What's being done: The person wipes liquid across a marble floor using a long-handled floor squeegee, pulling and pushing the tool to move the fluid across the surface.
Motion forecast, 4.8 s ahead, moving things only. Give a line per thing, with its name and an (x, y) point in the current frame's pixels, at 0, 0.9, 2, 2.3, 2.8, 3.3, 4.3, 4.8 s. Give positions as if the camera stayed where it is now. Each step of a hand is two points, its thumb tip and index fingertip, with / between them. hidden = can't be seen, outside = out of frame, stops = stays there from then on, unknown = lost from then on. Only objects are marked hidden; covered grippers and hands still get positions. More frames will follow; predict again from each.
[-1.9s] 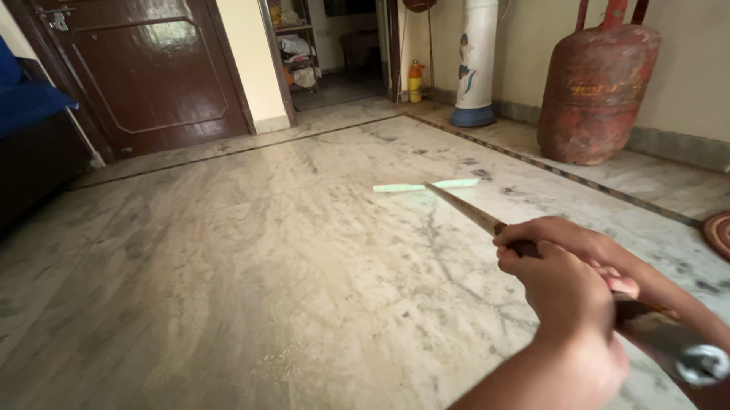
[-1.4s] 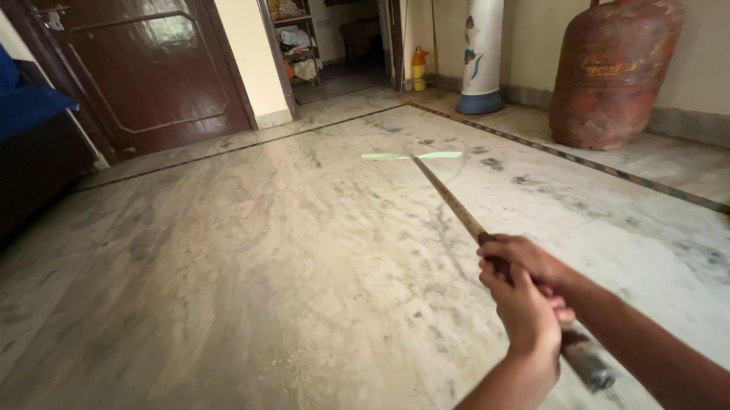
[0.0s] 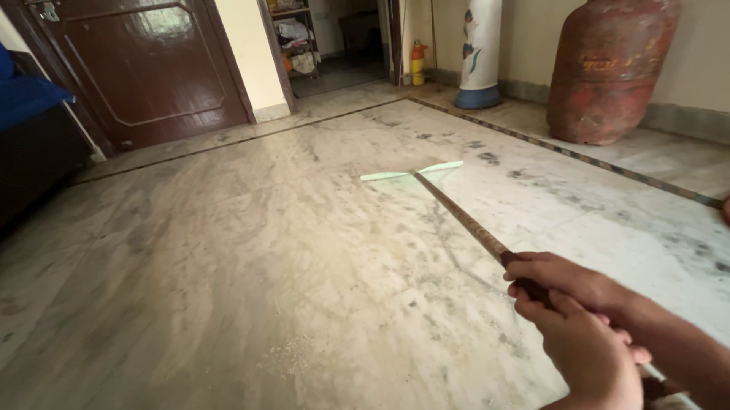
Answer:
long-handled floor squeegee with green blade: (465, 220) (443, 210) (392, 210) (383, 223) (394, 234) (407, 240) (383, 197) (339, 205)
left hand: (545, 294)/(528, 289) (573, 276)/(571, 270) (439, 265)/(429, 257) (423, 280)/(423, 276) (452, 295)/(443, 294) (486, 303)/(472, 299) (432, 238)/(430, 235) (380, 238)/(375, 236)
right hand: (520, 278)/(510, 301) (613, 306)/(504, 250) (416, 253)/(413, 253) (404, 266)/(405, 270) (423, 278)/(429, 285) (470, 308)/(454, 291) (401, 220)/(414, 244) (377, 242)/(365, 257)

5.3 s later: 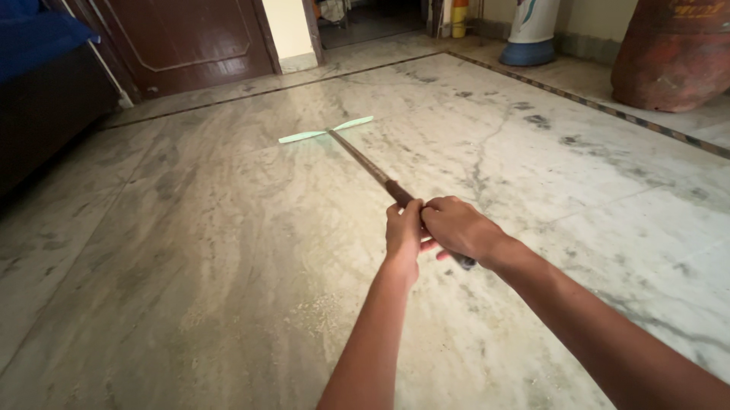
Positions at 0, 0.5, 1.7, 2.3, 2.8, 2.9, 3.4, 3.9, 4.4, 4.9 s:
long-handled floor squeegee with green blade: (365, 163) (368, 170) (391, 136) (337, 164) (342, 183) (344, 182) (378, 175) (399, 162) (355, 160) (268, 209)
left hand: (416, 200)/(409, 203) (398, 206)/(408, 203) (436, 151)/(447, 149) (371, 195)/(379, 200) (374, 208)/(387, 214) (377, 208)/(391, 214) (419, 184)/(438, 182) (457, 158)/(460, 150) (405, 173)/(409, 171) (315, 226)/(328, 228)
right hand: (422, 211)/(412, 221) (444, 256)/(429, 216) (537, 193)/(509, 199) (425, 268)/(412, 227) (428, 259)/(413, 246) (437, 257)/(421, 251) (503, 230)/(478, 234) (579, 197)/(524, 202) (475, 203)/(449, 211) (376, 265)/(363, 240)

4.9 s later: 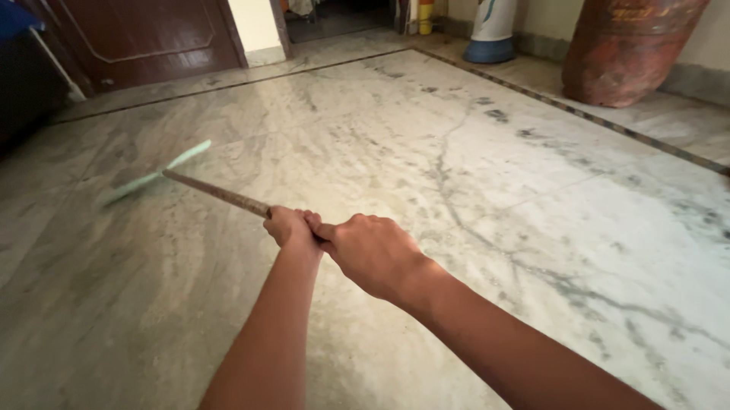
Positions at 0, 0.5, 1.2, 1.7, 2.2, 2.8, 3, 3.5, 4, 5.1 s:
long-handled floor squeegee with green blade: (226, 196) (233, 208) (267, 189) (326, 156) (363, 148) (378, 170) (380, 172) (408, 165) (462, 145) (550, 145)
left hand: (278, 214)/(290, 215) (296, 223)/(310, 226) (336, 190)/(341, 193) (368, 170)/(385, 175) (393, 185)/(405, 186) (410, 206)/(416, 205) (410, 209)/(418, 211) (451, 195)/(460, 204) (515, 174)/(519, 179) (581, 190)/(588, 195)
right hand: (330, 244)/(319, 222) (351, 265)/(341, 260) (421, 225)/(411, 222) (420, 208)/(416, 195) (439, 248)/(435, 217) (454, 265)/(445, 230) (447, 268)/(449, 258) (508, 246)/(526, 254) (623, 230)/(632, 228) (637, 255)/(644, 234)

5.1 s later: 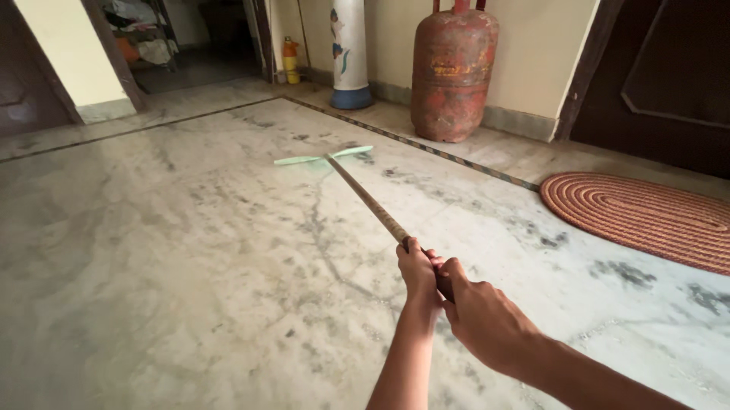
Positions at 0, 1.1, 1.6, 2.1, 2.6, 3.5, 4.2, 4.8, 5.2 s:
long-handled floor squeegee with green blade: (371, 203) (440, 226) (504, 217) (518, 194) (497, 196) (538, 185) (574, 175) (541, 187) (514, 191)
left hand: (410, 238)/(417, 240) (512, 285)/(508, 282) (599, 252)/(594, 251) (549, 220)/(572, 231) (531, 225)/(506, 227) (578, 219)/(581, 215) (623, 199)/(633, 196) (565, 210)/(573, 217) (525, 226)/(530, 224)
right hand: (449, 304)/(453, 281) (607, 380)/(605, 357) outside (639, 287)/(637, 262) (574, 272)/(575, 282) (686, 244)/(698, 289) outside (672, 269)/(638, 245) (611, 277)/(592, 249)

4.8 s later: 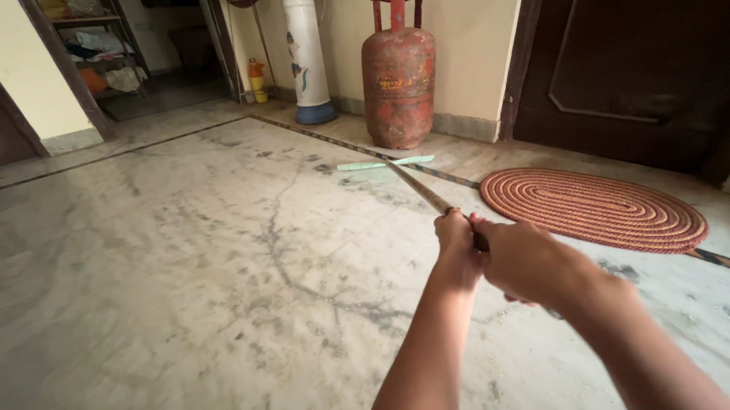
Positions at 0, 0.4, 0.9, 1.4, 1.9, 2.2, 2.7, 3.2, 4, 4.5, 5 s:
long-handled floor squeegee with green blade: (423, 190) (413, 195) (414, 196) (433, 190) (469, 171) (491, 185) (497, 187) (517, 181) (535, 183) (511, 174) (490, 169)
left hand: (460, 208)/(466, 213) (438, 224)/(443, 222) (447, 225)/(449, 229) (479, 215)/(481, 212) (525, 195)/(526, 189) (520, 202)/(538, 216) (510, 219)/(530, 231) (539, 213)/(554, 219) (556, 215)/(560, 218) (535, 204)/(542, 204) (519, 204)/(525, 200)
right hand: (490, 250)/(479, 233) (463, 261)/(459, 239) (479, 269)/(464, 265) (517, 248)/(510, 262) (581, 228)/(581, 249) (577, 260)/(587, 261) (563, 246)/(581, 293) (616, 251)/(597, 257) (649, 280)/(627, 259) (590, 238)/(572, 215) (541, 226)/(532, 208)

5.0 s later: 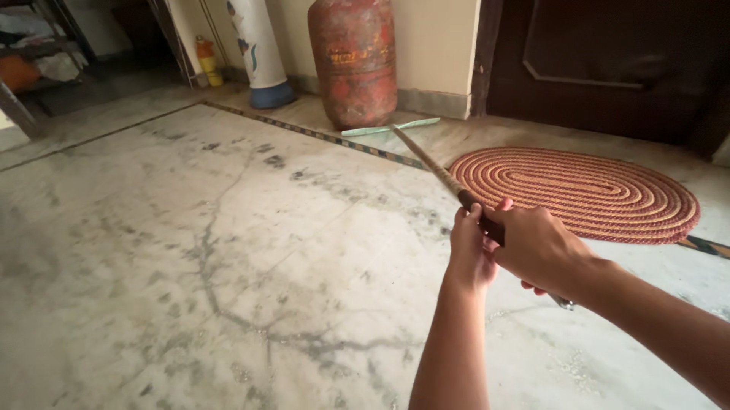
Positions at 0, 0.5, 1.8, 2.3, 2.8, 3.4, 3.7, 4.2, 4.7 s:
long-handled floor squeegee with green blade: (433, 166) (430, 173) (357, 161) (356, 188) (364, 188) (372, 176) (377, 163) (351, 162) (340, 195)
left hand: (472, 206)/(481, 199) (466, 201)/(480, 207) (430, 185)/(431, 180) (416, 217)/(410, 224) (424, 221)/(419, 227) (453, 192)/(455, 188) (483, 160)/(484, 156) (442, 164)/(436, 167) (401, 218)/(397, 225)
right hand: (489, 244)/(481, 218) (512, 269)/(487, 246) (466, 273)/(450, 274) (441, 304)/(410, 280) (444, 311)/(426, 298) (486, 320)/(492, 286) (593, 306)/(590, 266) (504, 264)/(503, 267) (427, 311)/(408, 289)

